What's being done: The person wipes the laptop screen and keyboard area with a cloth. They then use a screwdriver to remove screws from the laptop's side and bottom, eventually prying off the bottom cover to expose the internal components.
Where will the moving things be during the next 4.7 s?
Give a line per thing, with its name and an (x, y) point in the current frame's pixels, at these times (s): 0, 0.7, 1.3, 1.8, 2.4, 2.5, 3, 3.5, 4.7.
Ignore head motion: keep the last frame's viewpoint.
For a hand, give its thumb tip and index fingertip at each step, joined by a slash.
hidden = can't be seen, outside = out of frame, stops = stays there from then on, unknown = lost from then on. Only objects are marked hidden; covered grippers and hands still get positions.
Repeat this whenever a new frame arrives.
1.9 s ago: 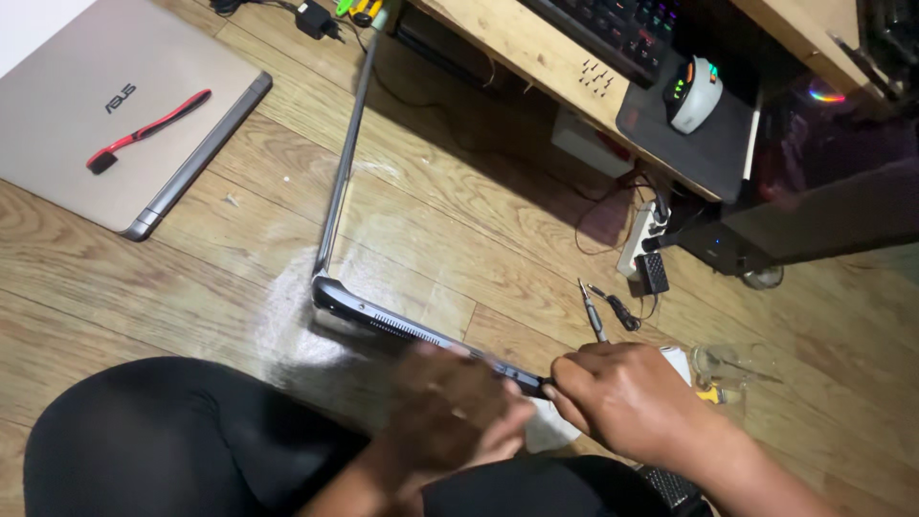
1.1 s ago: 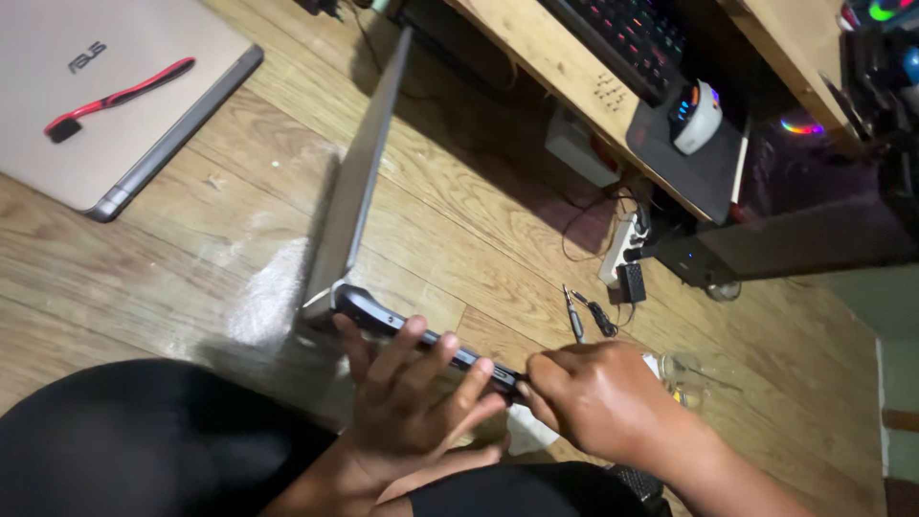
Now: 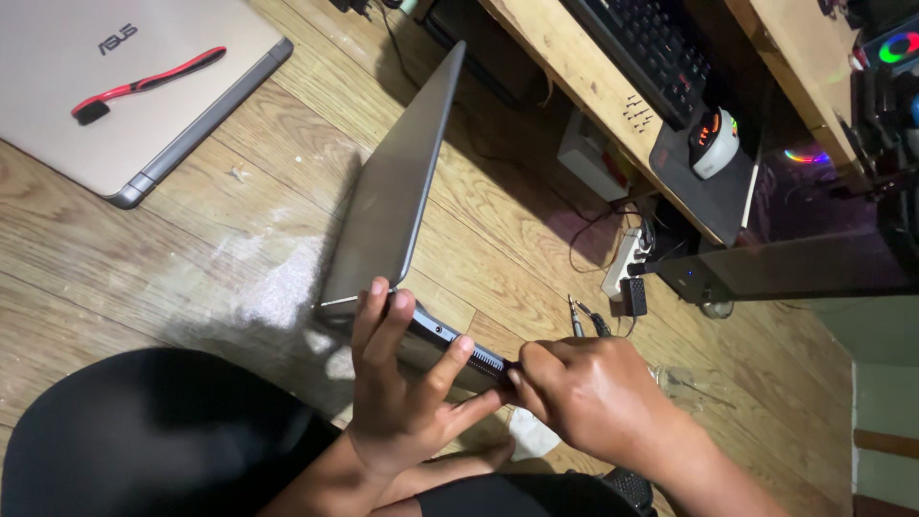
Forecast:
open dark gray ASUS laptop: (376, 266) (354, 262) (352, 259) (351, 258) (325, 271) (319, 273) (338, 272) (418, 290) (380, 292)
small black pry pick: (510, 368) (475, 341) (454, 317) hidden hidden hidden (518, 286) (641, 408) hidden
left hand: (505, 391)/(468, 336) (496, 379)/(424, 323) (464, 349)/(425, 323) (456, 338)/(412, 291) (447, 314)/(386, 305) (454, 321)/(391, 307) (387, 316)/(379, 292) (468, 368)/(459, 329) (528, 456)/(524, 452)
right hand: (511, 381)/(545, 377) (479, 354)/(512, 348) (460, 335)/(491, 330) (441, 313)/(474, 309) (447, 306)/(479, 303) (440, 302)/(472, 300) (521, 304)/(530, 292) (642, 411)/(639, 397) (602, 421)/(599, 403)

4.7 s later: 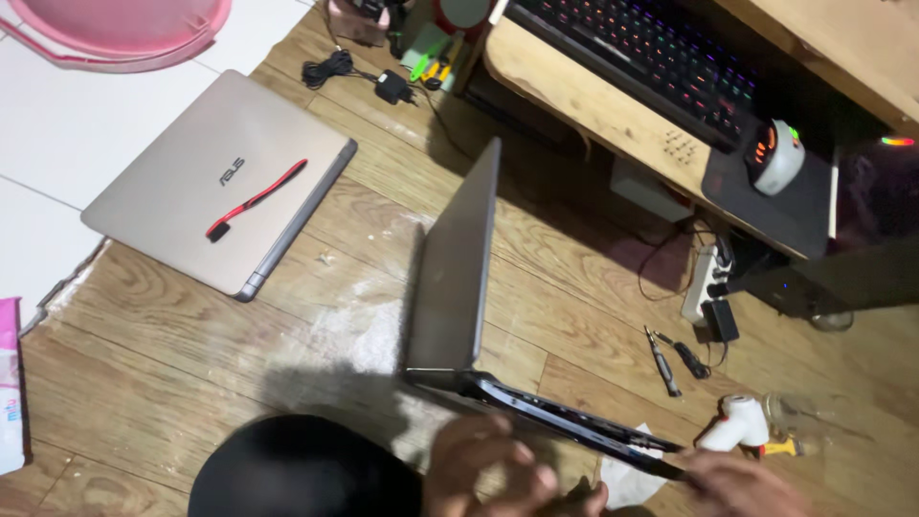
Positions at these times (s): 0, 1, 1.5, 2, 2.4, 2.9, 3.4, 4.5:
open dark gray ASUS laptop: (452, 359) (431, 307) (460, 306) (462, 290) (461, 288) (453, 301) (441, 299) (476, 375)
small black pry pick: hidden hidden (449, 338) (456, 343) (456, 346) (433, 343) (416, 348) hidden
left hand: (605, 508)/(596, 504) (466, 372)/(467, 358) (465, 362)/(465, 350) (477, 360)/(484, 344) (478, 365)/(488, 348) (474, 357)/(476, 346) (472, 364)/(478, 349) outside
right hand: (700, 466)/(694, 445) (518, 410)/(528, 382) (511, 398)/(518, 361) (513, 398)/(515, 356) (515, 396)/(513, 355) (515, 395)/(511, 354) (524, 399)/(515, 358) outside

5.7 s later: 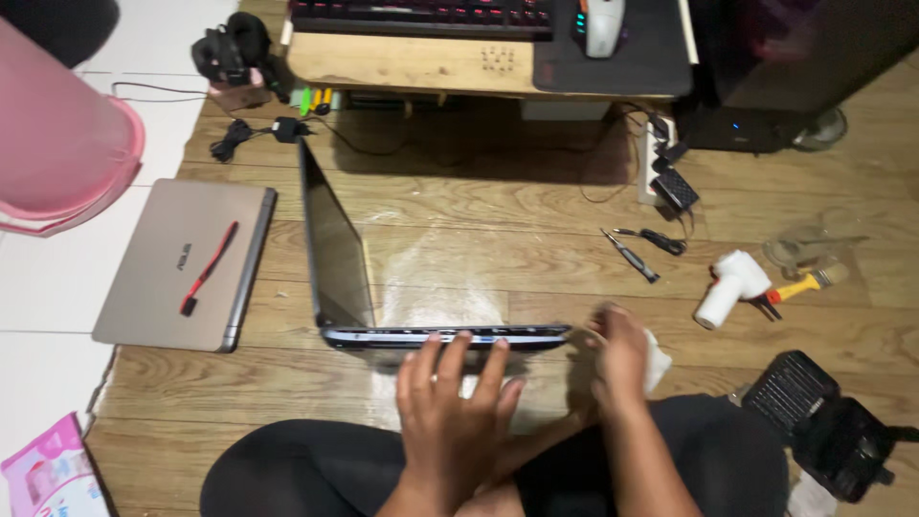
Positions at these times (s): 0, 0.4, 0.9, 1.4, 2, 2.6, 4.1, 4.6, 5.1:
open dark gray ASUS laptop: (359, 319) (382, 312) (346, 330) (336, 348) (408, 319) (430, 316) (472, 310) (524, 297) (508, 279)
left hand: (517, 381)/(500, 344) (550, 367)/(523, 333) (519, 373)/(490, 354) (430, 401)/(380, 397) (338, 361)/(314, 370) (306, 350)/(297, 364) (275, 366)/(290, 343) (348, 333)/(360, 321) (352, 324)/(362, 320)
right hand: (616, 310)/(600, 310) (556, 320)/(553, 323) (539, 336)/(521, 342) (532, 331)/(496, 319) (610, 342)/(570, 314) (591, 346)/(557, 310) (579, 326)/(569, 322) (558, 314)/(566, 316) (475, 304)/(485, 295)

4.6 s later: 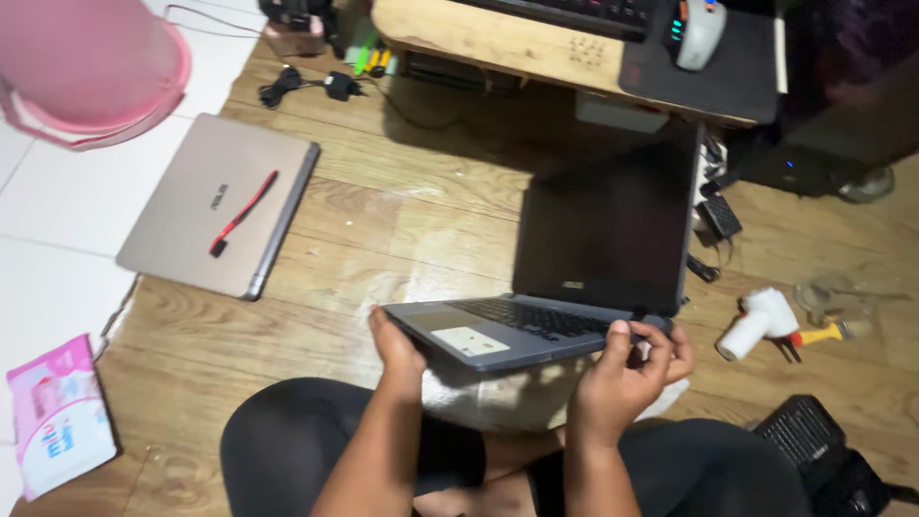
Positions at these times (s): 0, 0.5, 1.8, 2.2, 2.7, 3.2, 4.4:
open dark gray ASUS laptop: (560, 302) (548, 281) (549, 265) (545, 285) (537, 262) (537, 262) (552, 266)
small black pry pick: (574, 338) (574, 338) (574, 338) (574, 338) (563, 337) (403, 375) (276, 294)
left hand: (374, 307)/(386, 298) (376, 299)/(385, 297) (376, 307)/(381, 307) (362, 320)/(377, 316) (390, 354)/(393, 354) (368, 416)/(359, 388) (279, 299)/(289, 291)
right hand: (622, 324)/(628, 327) (548, 300)/(557, 293) (523, 283)/(534, 264) (632, 284)/(636, 278) (556, 340)/(570, 340) (416, 375)/(422, 365) (392, 270)/(387, 240)

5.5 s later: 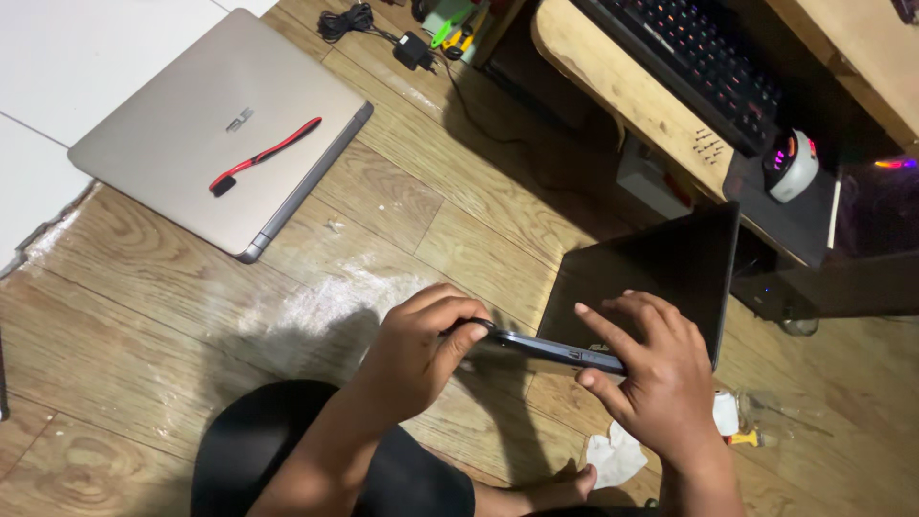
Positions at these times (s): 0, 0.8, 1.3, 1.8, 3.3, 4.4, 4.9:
open dark gray ASUS laptop: (589, 337) (586, 323) (584, 325) (590, 322) (647, 348) (596, 324) (557, 312)
small black pry pick: (484, 325) (523, 330) (530, 323) (542, 321) (504, 309) hidden (531, 343)
left hand: (482, 331)/(484, 320) (511, 339)/(516, 325) (519, 329)/(525, 312) (535, 327)/(536, 312) (507, 323)/(509, 312) (557, 410)/(558, 389) (524, 376)/(482, 349)
right hand: (569, 373)/(583, 307) (570, 368)/(583, 304) (567, 363)/(586, 303) (568, 359)/(583, 301) (569, 389)/(621, 350) (589, 430)/(570, 348) (557, 361)/(556, 343)

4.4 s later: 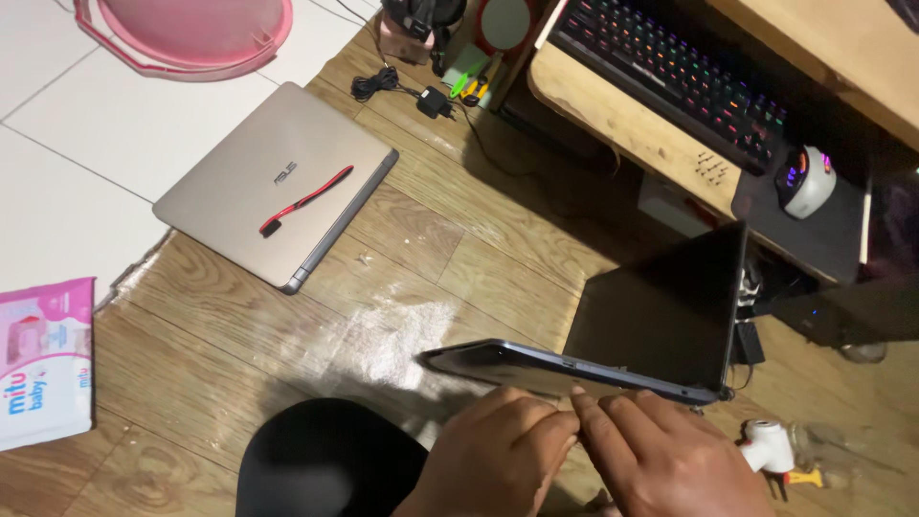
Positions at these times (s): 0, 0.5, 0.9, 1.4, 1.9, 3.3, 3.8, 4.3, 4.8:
open dark gray ASUS laptop: (610, 359) (570, 345) (567, 341) (564, 328) (565, 325) (577, 318) (572, 314) (574, 309) (591, 328)
small black pry pick: hidden (563, 374) (561, 334) (562, 347) (564, 349) (573, 344) (561, 336) (548, 335) (585, 357)
left hand: (568, 442)/(569, 420) (536, 407)/(496, 379) (553, 381)/(509, 352) (563, 376)/(505, 347) (562, 374)/(512, 346) (577, 365)/(514, 336) (570, 364)/(517, 331) (572, 362)/(520, 333) (574, 368)/(512, 336)
right hand: (605, 469)/(584, 382) (569, 393)/(568, 375) (560, 342)/(570, 333) (565, 351)/(574, 337) (569, 356)/(575, 342) (585, 357)/(586, 335) (567, 343)/(577, 334) (553, 345)/(557, 331) (593, 365)/(597, 351)

